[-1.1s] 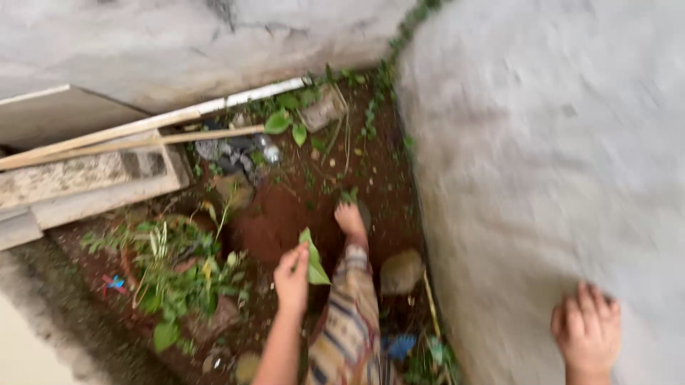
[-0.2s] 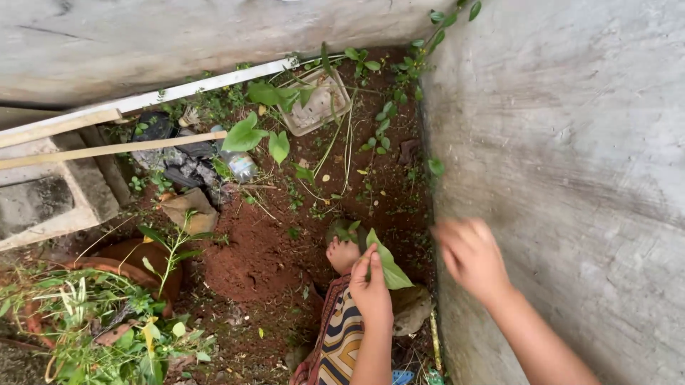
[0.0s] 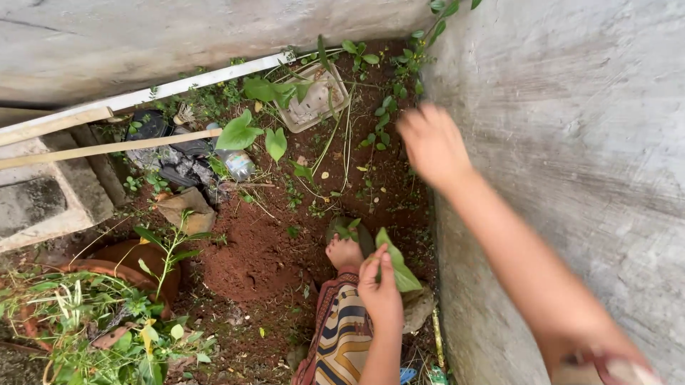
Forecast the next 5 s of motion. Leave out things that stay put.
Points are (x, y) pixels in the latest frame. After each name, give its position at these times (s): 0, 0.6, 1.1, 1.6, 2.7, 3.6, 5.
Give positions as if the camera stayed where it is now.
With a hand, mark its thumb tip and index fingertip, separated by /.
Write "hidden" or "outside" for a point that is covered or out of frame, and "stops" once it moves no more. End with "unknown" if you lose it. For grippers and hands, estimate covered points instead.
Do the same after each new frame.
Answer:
broad green leaf: (398, 265) (403, 271) (402, 270) (410, 271) (422, 258) (418, 247) hidden
small-leaved vine: (401, 80) (423, 126) (388, 237) (379, 233) (380, 218) (378, 210) (390, 234)
weed with dark elongated leaves: (296, 88) (296, 88) (296, 88) (296, 88) (457, 140) (475, 146) (440, 273)
small yellow-flowered weed: (415, 56) (415, 56) (415, 56) (415, 56) (415, 56) (361, 70) hidden
left hand: (386, 258)/(385, 248) (389, 260)/(389, 251) (386, 258)/(395, 253) (385, 257)/(391, 254) (395, 249)/(401, 249) (395, 241)/(402, 241) (335, 246)/(339, 241)
right hand: (413, 137)/(403, 123) (448, 130)/(454, 129) (413, 278)/(415, 278) (409, 179)/(408, 176) (399, 104)/(387, 88) (407, 117)/(414, 117) (402, 245)/(399, 241)

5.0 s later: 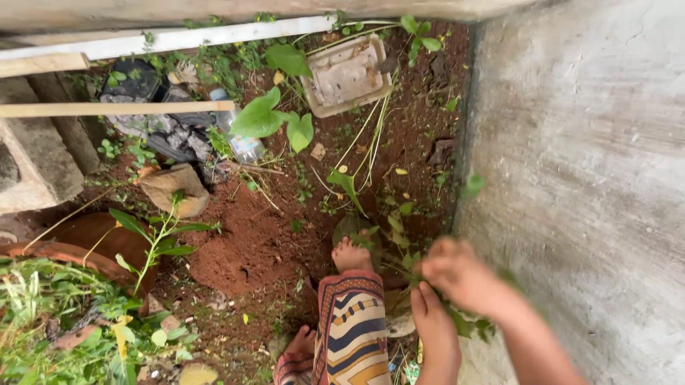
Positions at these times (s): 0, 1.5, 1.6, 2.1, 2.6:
small-leaved vine: (398, 230) (378, 248) (379, 246) (391, 253) (381, 244)
weed with dark elongated leaves: (471, 315) (463, 346) (468, 346) outside outside
long-stalked weed with roots: (372, 139) (398, 116) (402, 122) (435, 245) (396, 302)
left hand: (336, 242)/(341, 237) (396, 290)/(409, 290) (398, 291)/(412, 294) (413, 299)/(427, 296) (409, 300)/(422, 297)
right hand: (427, 280)/(422, 271) (398, 98)/(392, 105) (400, 102)/(396, 120) (466, 288)/(474, 284) (486, 314)/(476, 307)

